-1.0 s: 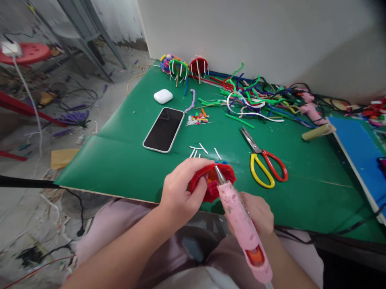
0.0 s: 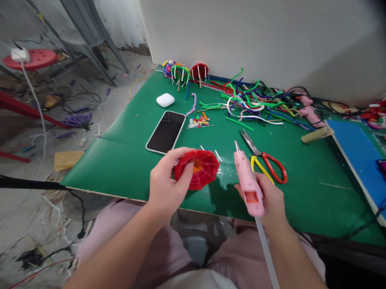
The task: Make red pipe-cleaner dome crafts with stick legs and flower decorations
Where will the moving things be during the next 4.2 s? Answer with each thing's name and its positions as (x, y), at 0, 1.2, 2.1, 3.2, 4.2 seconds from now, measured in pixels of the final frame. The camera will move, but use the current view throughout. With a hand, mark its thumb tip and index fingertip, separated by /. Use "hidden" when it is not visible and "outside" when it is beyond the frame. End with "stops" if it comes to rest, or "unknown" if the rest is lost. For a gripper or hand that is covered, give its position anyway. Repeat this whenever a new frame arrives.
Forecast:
red pipe-cleaner dome with flowers: (198, 169) (184, 159) (189, 162) (190, 161) (200, 167)
pink hot glue gun: (248, 181) hidden (242, 157) stops
short white stick: (218, 156) (218, 156) hidden hidden (215, 182)
left hand: (190, 164)/(193, 153) (179, 154)/(175, 142) (184, 157)/(184, 146) (185, 156)/(184, 146) (189, 168)/(200, 157)
right hand: (240, 188)/(244, 179) (225, 161)/(218, 155) (219, 155)/(221, 160) (222, 153)/(220, 157) (217, 177)/(219, 182)

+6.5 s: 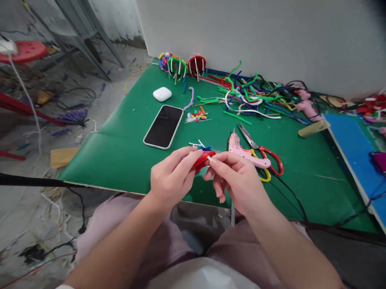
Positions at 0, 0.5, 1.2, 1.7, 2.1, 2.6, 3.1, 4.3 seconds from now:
right hand: (212, 160)/(208, 165) (213, 161)/(217, 172) (213, 162)/(212, 169) (212, 162)/(212, 170) (211, 162)/(211, 171) (211, 163)/(212, 173) (212, 163)/(212, 173) (213, 163)/(208, 166)

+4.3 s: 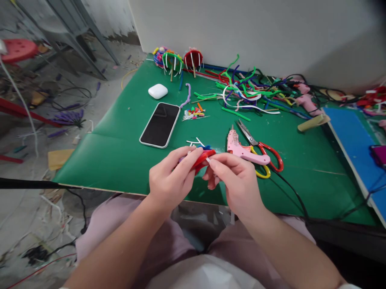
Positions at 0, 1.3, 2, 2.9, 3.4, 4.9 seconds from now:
red pipe-cleaner dome with flowers: (203, 158) (203, 158) (193, 147) (279, 121) (272, 124) (276, 131)
left hand: (190, 163)/(202, 153) (187, 163)/(203, 151) (180, 154)/(194, 145) (238, 146)/(222, 115) (260, 145)/(237, 133) (233, 134)/(237, 129)
right hand: (210, 161)/(206, 165) (213, 160)/(202, 165) (224, 165)/(211, 176) (302, 132)/(300, 121) (291, 134)/(292, 123) (297, 138)/(310, 124)

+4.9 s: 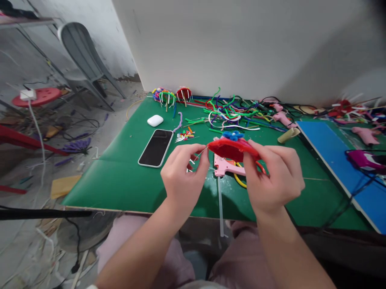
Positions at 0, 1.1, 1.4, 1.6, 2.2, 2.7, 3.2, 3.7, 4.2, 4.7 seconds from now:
red pipe-cleaner dome with flowers: (233, 149) (230, 151) (228, 151) (228, 151) (227, 152) (224, 153) (226, 153) (224, 153) stops
right hand: (249, 152)/(249, 143) (244, 157)/(245, 146) (243, 158)/(242, 148) (243, 158)/(243, 150) (239, 157)/(242, 151) (236, 159)/(238, 153) (237, 159)/(240, 153) (235, 159)/(238, 154) (234, 159)/(236, 155) (233, 160)/(235, 156)

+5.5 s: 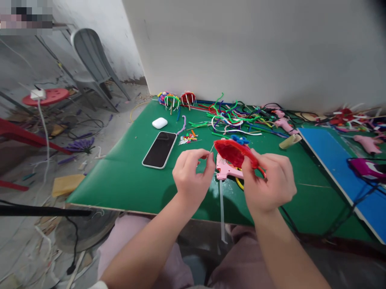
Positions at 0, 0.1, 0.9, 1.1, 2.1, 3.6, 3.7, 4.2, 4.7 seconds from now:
red pipe-cleaner dome with flowers: (236, 153) (236, 154) (231, 153) (224, 156) (204, 157) (185, 144) (181, 142) (179, 142) (187, 146)
pink hot glue gun: (225, 169) (225, 169) (225, 169) (225, 169) (225, 169) (230, 161) (232, 169) (214, 195) (210, 195)
short white stick: hidden hidden (233, 176) (227, 178) (204, 173) (185, 164) (180, 161) (172, 160) (181, 165)
left hand: (208, 156)/(209, 156) (208, 157)/(209, 156) (217, 160)/(218, 141) (215, 160)/(217, 145) (193, 156)/(198, 145) (179, 149)/(176, 135) (174, 147)/(171, 133) (171, 145)/(166, 134) (179, 149)/(175, 137)
right hand: (247, 158)/(250, 155) (248, 157)/(251, 154) (236, 153)/(236, 152) (228, 156)/(227, 153) (202, 176)/(203, 180) (236, 173)/(230, 164) (232, 183)/(231, 172) (218, 190)/(216, 179) (217, 186)/(214, 188)

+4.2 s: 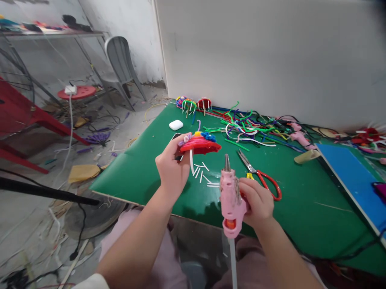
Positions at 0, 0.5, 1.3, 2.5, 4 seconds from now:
red pipe-cleaner dome with flowers: (200, 144) (207, 150) (209, 151) (211, 152) (206, 149)
pink hot glue gun: (231, 201) (225, 200) (225, 200) (226, 198) (238, 171)
short white stick: (192, 161) (200, 167) (202, 169) (203, 169) (200, 162)
left hand: (192, 147)/(188, 136) (199, 151)/(197, 140) (202, 153)/(200, 141) (203, 154)/(202, 142) (199, 151)/(197, 140)
right hand: (233, 197)/(232, 185) (232, 193)/(229, 194) (232, 191)/(232, 195) (234, 190)/(232, 194) (242, 180)/(243, 169)

